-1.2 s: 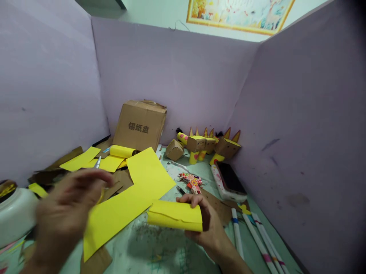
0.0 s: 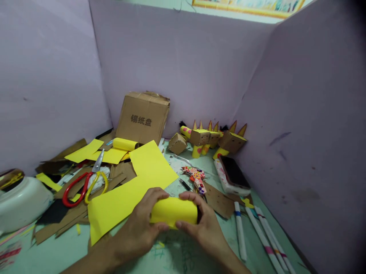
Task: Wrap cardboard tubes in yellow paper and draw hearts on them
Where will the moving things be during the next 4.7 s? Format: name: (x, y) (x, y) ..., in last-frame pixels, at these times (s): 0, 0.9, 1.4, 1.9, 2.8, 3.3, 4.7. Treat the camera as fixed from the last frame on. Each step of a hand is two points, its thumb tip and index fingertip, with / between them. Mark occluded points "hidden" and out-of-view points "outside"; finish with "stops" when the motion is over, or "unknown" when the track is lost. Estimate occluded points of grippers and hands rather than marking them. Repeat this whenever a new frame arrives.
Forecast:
cardboard tube wrapped in yellow paper: (174, 212) (170, 215) (172, 212) (171, 209) (176, 220) (177, 229) (178, 220)
left hand: (165, 221)/(169, 198) (174, 227)/(172, 199) (177, 227)/(176, 206) (180, 227)/(177, 203) (186, 230)/(189, 221) (184, 242)/(189, 227) (190, 246)/(188, 246)
right hand: (176, 224)/(180, 201) (168, 232)/(167, 207) (176, 237)/(178, 203) (178, 212)/(185, 214) (170, 222)/(174, 211) (174, 220)/(176, 208) (197, 193)/(192, 193)

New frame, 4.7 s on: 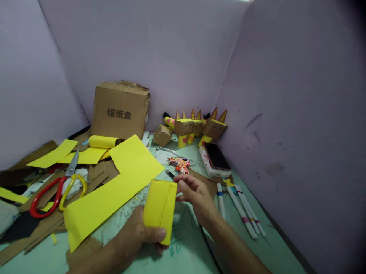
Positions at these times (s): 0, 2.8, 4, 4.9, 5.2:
cardboard tube wrapped in yellow paper: (160, 211) (198, 171) (199, 175) stops
scissors with red and yellow handles: (66, 183) hidden (163, 203) (161, 203) (161, 201)
right hand: (177, 182)/(174, 182) (203, 172)/(202, 158) (201, 184)/(199, 157) (204, 187)/(202, 158) (202, 187)/(199, 157)

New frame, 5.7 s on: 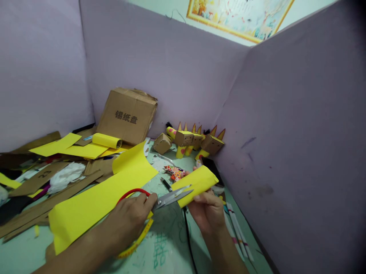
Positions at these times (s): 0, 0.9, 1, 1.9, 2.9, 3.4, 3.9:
cardboard tube wrapped in yellow paper: (194, 186) (185, 190) (186, 190) (186, 190) (187, 189) (186, 188) (184, 190)
left hand: (140, 210)/(154, 205) (141, 208)/(157, 196) (140, 207)/(155, 196) (140, 203)/(155, 196) (148, 210)/(156, 209) (149, 212)/(156, 210) (145, 208)/(157, 195)
right hand: (196, 198)/(197, 170) (185, 204)/(187, 177) (185, 205)/(187, 177) (188, 204)/(187, 173) (188, 201)/(190, 179) (186, 191)/(187, 172) (184, 194)/(183, 174)

